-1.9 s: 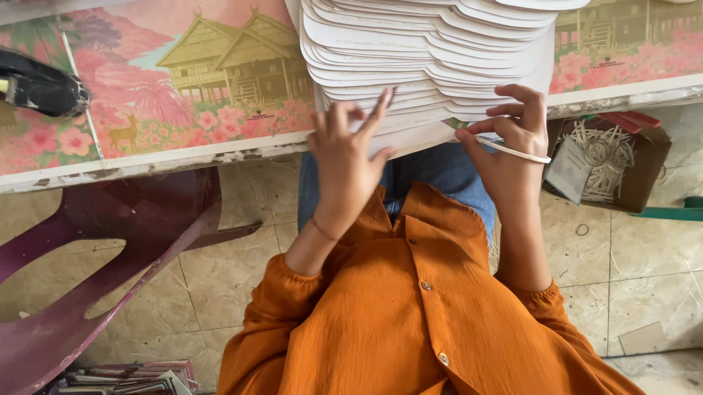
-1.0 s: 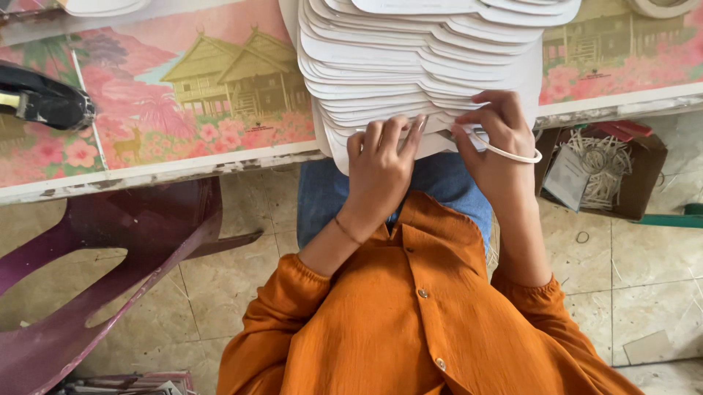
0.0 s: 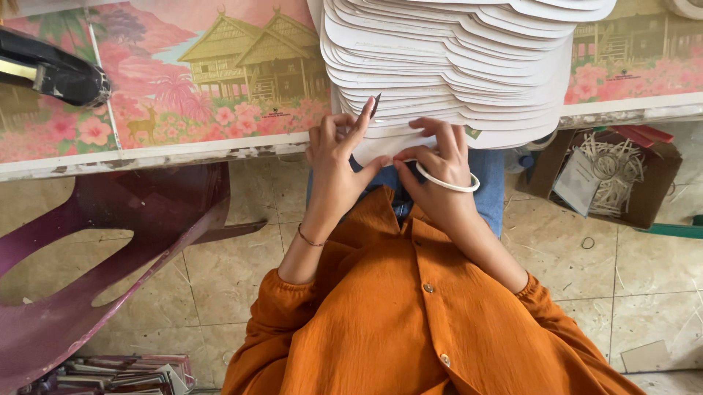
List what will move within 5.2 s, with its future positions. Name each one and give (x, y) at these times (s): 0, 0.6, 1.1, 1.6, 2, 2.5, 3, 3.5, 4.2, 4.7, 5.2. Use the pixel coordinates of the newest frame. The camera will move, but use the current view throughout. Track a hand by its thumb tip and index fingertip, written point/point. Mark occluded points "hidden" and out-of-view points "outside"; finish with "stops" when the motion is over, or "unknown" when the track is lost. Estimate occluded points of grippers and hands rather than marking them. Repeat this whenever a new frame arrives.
thin white tape roll: (447, 177) (521, 156) (573, 141) (535, 145) (527, 145) (522, 170) (458, 182) (492, 175) (565, 154) (527, 147) (520, 154)
fanned stack of white card blanks: (448, 66) (448, 66) (455, 46) (448, 66) (448, 66) (448, 66) (448, 66) (448, 66) (452, 56) (448, 65) (448, 65)
small dark cutter blade: (376, 105) (429, 100) (428, 97) (427, 93) (451, 66) (467, 133) (383, 110) (382, 110) (411, 120) (434, 128) (462, 131)
left hand: (387, 162)/(372, 100) (421, 149)/(425, 96) (484, 62)/(550, 33) (436, 136)/(421, 90) (455, 134)/(445, 62) (450, 152)/(467, 128) (380, 159)/(380, 106) (388, 162)/(379, 106) (451, 62)/(513, 37) (417, 148)/(434, 123) (448, 149)/(460, 133)
right hand: (397, 159)/(403, 155) (468, 135)/(486, 136) (520, 93)/(526, 102) (479, 125)/(491, 121) (477, 129)/(490, 127) (477, 135)/(481, 136) (407, 161)/(412, 159) (439, 146)/(451, 145) (511, 99)/(530, 107) (478, 121)/(491, 119) (478, 123)/(486, 122)

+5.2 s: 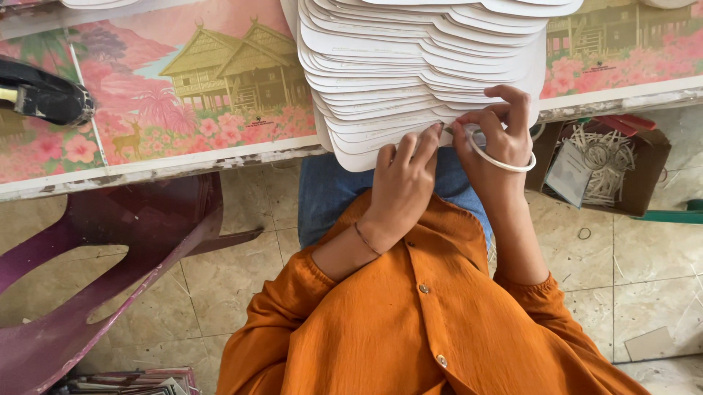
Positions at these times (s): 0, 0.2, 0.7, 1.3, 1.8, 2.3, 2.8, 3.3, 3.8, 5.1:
thin white tape roll: (501, 150) (499, 159) (458, 182) (466, 173) (510, 151) (523, 139) (501, 157) (500, 177) (487, 176) (511, 145)
fanned stack of white card blanks: (424, 67) (424, 67) (424, 67) (424, 67) (424, 67) (428, 52) (424, 63) (426, 60) (428, 51) (429, 55)
small dark cutter blade: (442, 131) (422, 128) (378, 124) (359, 110) (430, 97) (478, 36) (442, 127) (439, 80) (438, 45) (371, 84)
left hand: (429, 149)/(440, 133) (439, 147)/(444, 137) (358, 159)/(369, 131) (368, 167)/(354, 108) (420, 147)/(423, 91) (407, 58)/(470, 34) (438, 144)/(444, 128) (437, 133)/(433, 78) (440, 93)/(432, 40) (379, 145)/(363, 81)
right hand: (458, 121)/(466, 120) (457, 124)/(463, 126) (409, 160)/(413, 150) (413, 153)/(422, 152) (449, 136)/(469, 133) (466, 99)/(481, 103) (454, 126)/(461, 126) (449, 143)/(453, 135) (450, 142)/(452, 136) (451, 127)/(465, 124)

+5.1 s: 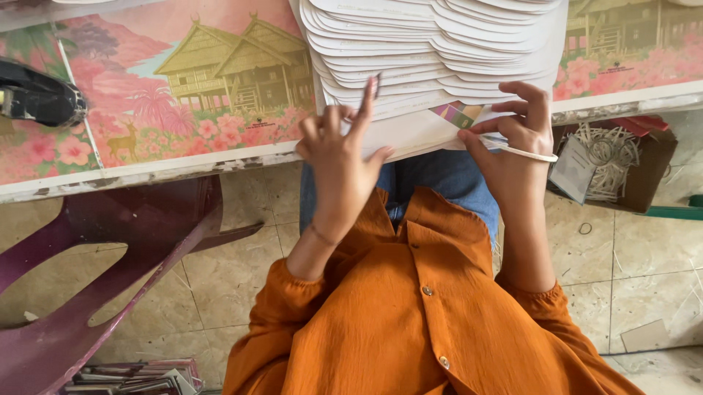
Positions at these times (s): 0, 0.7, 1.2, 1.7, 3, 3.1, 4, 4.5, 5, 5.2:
thin white tape roll: (523, 151) (523, 151) (505, 169) (441, 179) (526, 144) (516, 141) (508, 149) (470, 172) (444, 176) (520, 154)
small dark cutter blade: (377, 84) (469, 55) (405, 80) (359, 98) (463, 57) (440, 110) (451, 115) (379, 96) (360, 99) (361, 102)
left hand: (385, 147)/(368, 83) (425, 88)/(465, 57) (448, 128)/(453, 109) (363, 157)/(353, 95) (414, 83)/(456, 54) (420, 120)/(441, 103) (443, 135)/(443, 129) (365, 142)/(373, 102) (372, 160)/(354, 95) (373, 157)/(357, 97)
right hand: (461, 130)/(475, 128) (474, 116)/(481, 113) (459, 125)/(465, 131) (384, 156)/(386, 153) (476, 104)/(480, 104) (472, 116)/(478, 110) (465, 114)/(470, 116) (415, 147)/(416, 140) (397, 148)/(400, 145) (456, 126)/(469, 132)

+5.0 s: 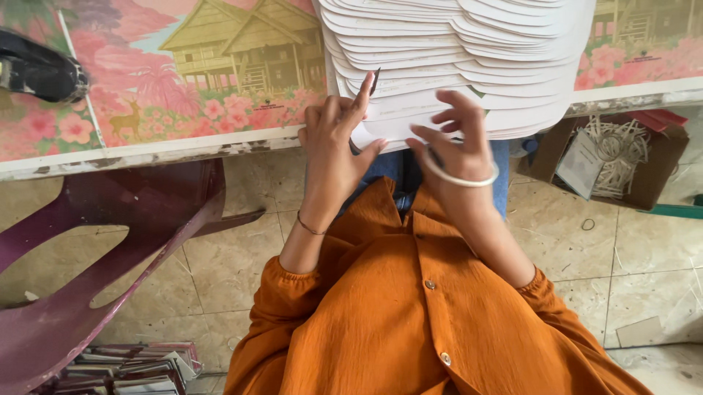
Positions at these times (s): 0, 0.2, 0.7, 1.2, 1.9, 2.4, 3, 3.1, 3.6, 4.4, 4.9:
thin white tape roll: (460, 165) (541, 143) (577, 130) (542, 135) (533, 147) (535, 174) (449, 170) (448, 171) (557, 139) (578, 134) (544, 135)
fanned stack of white card blanks: (457, 53) (457, 53) (460, 46) (456, 46) (456, 46) (456, 46) (456, 46) (456, 46) (456, 46) (457, 28) (456, 36)
small dark cutter blade: (375, 81) (376, 84) (415, 93) (460, 104) (445, 95) (411, 90) (370, 82) (375, 83) (376, 81) (420, 93) (451, 101)
left hand: (384, 147)/(370, 77) (385, 143)/(372, 79) (441, 65)/(467, 24) (446, 115)/(463, 92) (434, 114)/(437, 105) (470, 108)/(472, 94) (387, 147)/(365, 78) (388, 148)/(370, 79) (386, 149)/(373, 76) (449, 77)/(457, 49) (435, 117)/(451, 93)
right hand: (413, 133)/(416, 130) (475, 113)/(488, 119) (497, 85)/(518, 93) (494, 94)/(508, 80) (492, 100)/(498, 97) (499, 123)/(502, 123) (395, 142)/(401, 142) (395, 143)/(398, 140) (484, 118)/(499, 117) (499, 90)/(526, 97) (493, 96)/(501, 96)

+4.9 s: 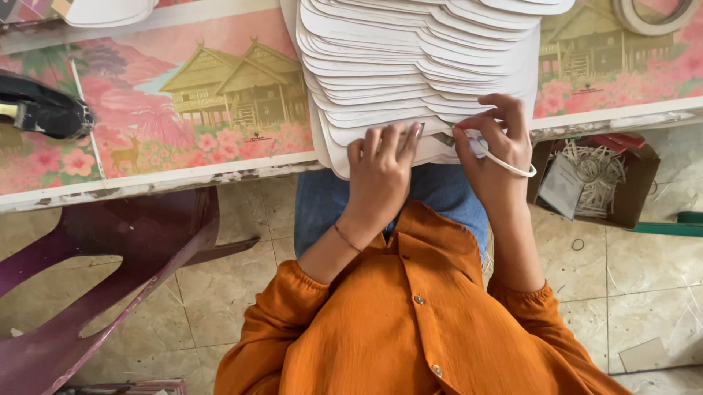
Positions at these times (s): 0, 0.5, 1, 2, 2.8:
thin white tape roll: (504, 158) (493, 198) (427, 186) (426, 188) (509, 165)
small dark cutter blade: (421, 131) (382, 121) (346, 112) (345, 113) (451, 104)
left hand: (408, 144)/(420, 124) (428, 140)/(438, 121) (362, 169)/(340, 109) (363, 169)/(340, 110) (459, 157)/(448, 100)
right hand: (457, 125)/(465, 125) (455, 153)/(457, 148) (374, 165)/(380, 163) (372, 165)/(380, 163) (451, 136)/(467, 142)

